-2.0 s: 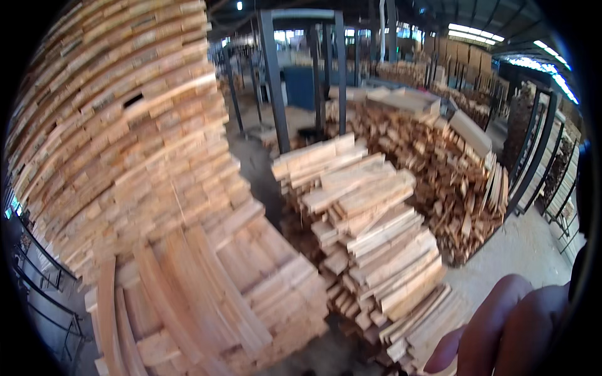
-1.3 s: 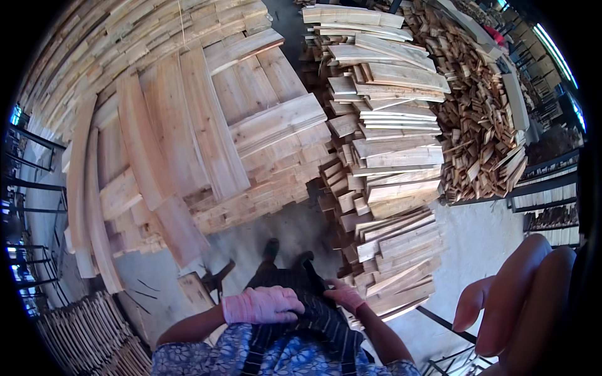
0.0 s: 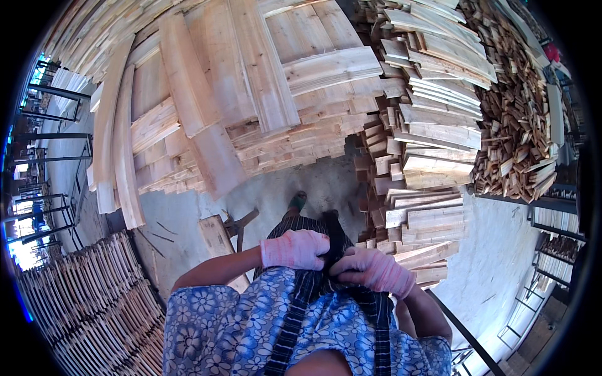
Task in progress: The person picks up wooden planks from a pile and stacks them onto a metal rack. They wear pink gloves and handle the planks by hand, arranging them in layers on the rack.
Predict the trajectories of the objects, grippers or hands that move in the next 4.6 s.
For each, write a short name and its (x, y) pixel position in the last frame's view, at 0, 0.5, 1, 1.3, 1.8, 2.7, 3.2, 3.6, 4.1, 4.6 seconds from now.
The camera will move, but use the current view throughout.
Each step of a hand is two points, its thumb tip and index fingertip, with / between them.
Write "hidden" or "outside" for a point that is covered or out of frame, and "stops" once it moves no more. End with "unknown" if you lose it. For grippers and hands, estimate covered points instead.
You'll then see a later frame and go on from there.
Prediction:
left hand: (319, 264)/(316, 254) (321, 271)/(318, 258) (303, 274)/(311, 268) (293, 265)/(293, 255) (293, 259)/(296, 253) (312, 241)/(315, 237) (311, 248)/(308, 246) (310, 251)/(308, 240) (329, 234)/(330, 218) (317, 251)/(321, 238)
right hand: (341, 279)/(335, 271) (336, 270)/(345, 256) (330, 275)/(336, 263) (325, 271)/(333, 262) (319, 260)/(328, 258) (317, 257)/(325, 255) (329, 259)/(325, 251) (324, 259)/(322, 256) (367, 211)/(365, 205) (332, 278)/(331, 263)

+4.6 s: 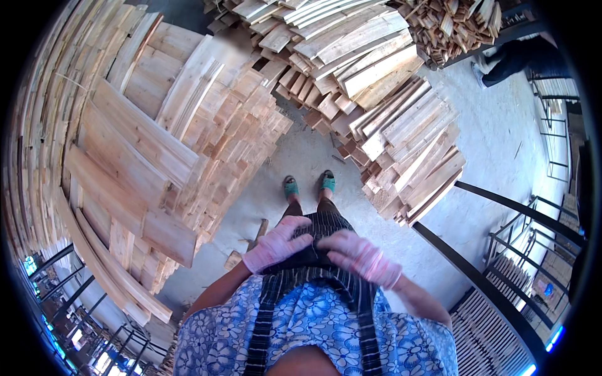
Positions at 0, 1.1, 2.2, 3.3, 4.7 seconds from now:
long brownish wooden plank: hidden (424, 120) (438, 99) (420, 81) (416, 101)
left hand: (308, 240)/(305, 224) (358, 257)/(368, 244) (397, 143)/(382, 133) (345, 127)/(342, 127) (358, 114)/(356, 106)
right hand: (330, 260)/(323, 245) (352, 250)/(350, 240) (406, 131)/(431, 139) (403, 131)/(420, 117) (397, 143)/(404, 121)

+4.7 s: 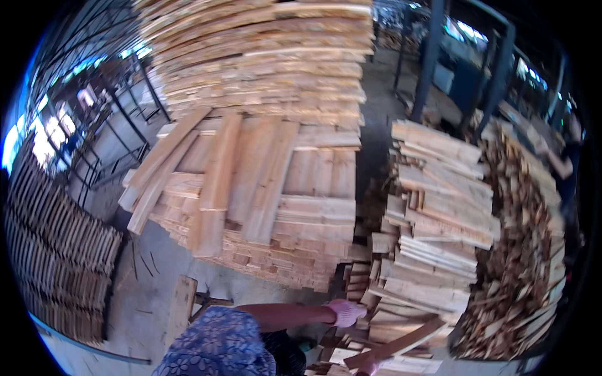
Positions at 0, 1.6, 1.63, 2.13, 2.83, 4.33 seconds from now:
long brownish wooden plank: (395, 345) (294, 174) (297, 175) (287, 158) (342, 179) (258, 158)
wide orange-toned wooden plank: (220, 162) (218, 158) (221, 158) (219, 182) (224, 183) (214, 168)
left hand: (353, 317)/(359, 312) (232, 186)/(223, 167) (232, 186)/(223, 167) (228, 224)/(217, 193) (230, 236)/(216, 212) (179, 184)/(183, 176)
right hand: (353, 358)/(375, 351) (295, 171)/(315, 158) (295, 171)/(314, 158) (239, 194)/(251, 187) (349, 169)/(357, 166) (206, 146)/(219, 148)

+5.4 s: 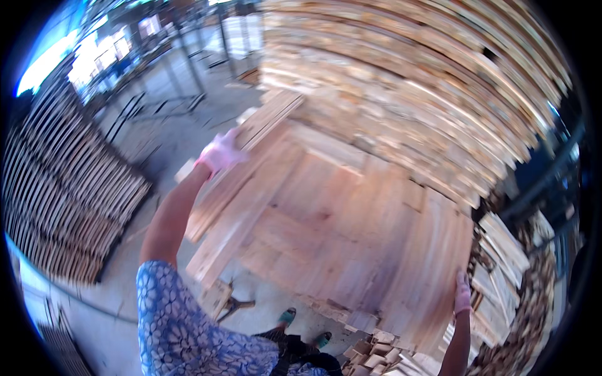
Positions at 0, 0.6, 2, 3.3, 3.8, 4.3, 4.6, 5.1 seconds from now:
long brownish wooden plank: (450, 282) (445, 296) stops
thin bunch of long pale planks: (240, 146) (216, 159) (220, 148) (290, 164) (287, 168) (289, 167) (186, 241) (336, 349)
long light wooden planks: (246, 211) (246, 211) (358, 210) (424, 198) (421, 195) (418, 197) stops
left hand: (244, 157)/(236, 129) (229, 163)/(224, 145) (224, 163)/(220, 136) (288, 188)/(281, 156) (293, 186)/(286, 155) (290, 182)/(284, 145) (214, 280)/(195, 250) (326, 341)/(328, 335)
right hand: (458, 275)/(459, 267) (377, 220)/(387, 207) (357, 163)/(369, 150) (402, 209)/(396, 183) (410, 211)/(402, 184) (406, 208)/(403, 180) (451, 232)/(457, 201) (448, 238)/(455, 207)

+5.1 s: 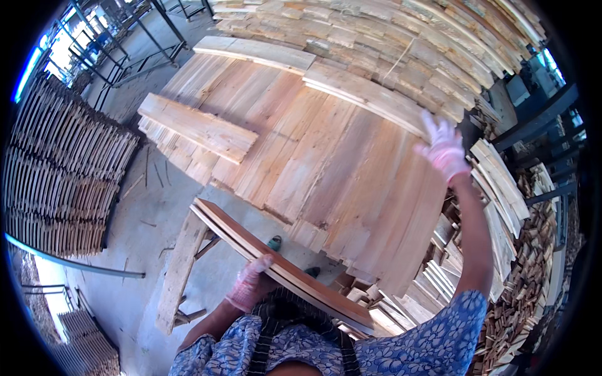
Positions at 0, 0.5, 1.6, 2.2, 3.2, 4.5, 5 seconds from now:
thin bunch of long pale planks: (277, 268) (323, 269) (306, 236) (244, 224) (217, 229) stops
long light wooden planks: (372, 97) (386, 108) stops
bundle of mixed wooden planks: (432, 318) (432, 318) (432, 318) (432, 318) (432, 318) (362, 366) (348, 356)
left hand: (266, 257)/(276, 253) (288, 245)/(303, 242) (353, 260)/(352, 237) (300, 195)/(310, 148) (310, 265)/(332, 249) (341, 332)/(342, 317) (318, 304)/(317, 301)
right hand: (419, 151)/(426, 116) (415, 166)/(432, 156) (388, 256)/(388, 219) (408, 223)/(417, 192) (368, 300)/(377, 302) (322, 345)/(317, 347) (310, 327)/(306, 325)

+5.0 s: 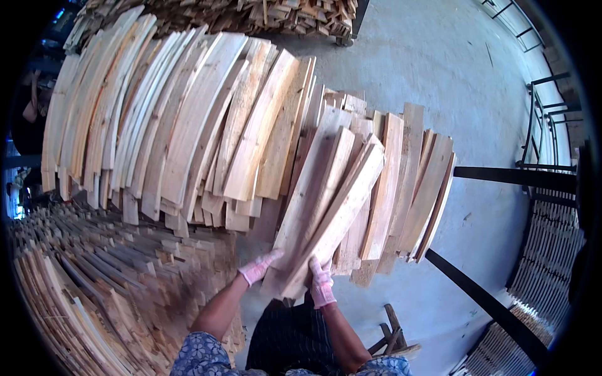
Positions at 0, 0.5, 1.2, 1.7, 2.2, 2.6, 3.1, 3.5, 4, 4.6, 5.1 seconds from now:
bundle of mixed wooden planks: (325, 207) (327, 202) (302, 267) (180, 295) outside (97, 372) (107, 365) (103, 360) (104, 352) outside outside
pair of pale wooden planks: hidden hidden hidden hidden hidden hidden (125, 363) (117, 355) outside stops
narrow tan wooden plank: hidden hidden hidden hidden hidden hidden hidden hidden (88, 336) outside outside
left hand: (275, 258)/(279, 251) (283, 250)/(294, 243) (279, 307)/(270, 278) (206, 348)/(181, 299) outside outside/(117, 375) (97, 363)/(101, 347) (99, 359)/(100, 344) outside outside outside
right hand: (311, 258)/(322, 249) (316, 256)/(345, 252) (332, 284)/(317, 272) (254, 320)/(234, 293) (98, 375)/(100, 353) (91, 353)/(79, 320) (95, 350)/(80, 312) (88, 348)/(74, 310) (85, 348)/(71, 318) outside/(102, 372) outside

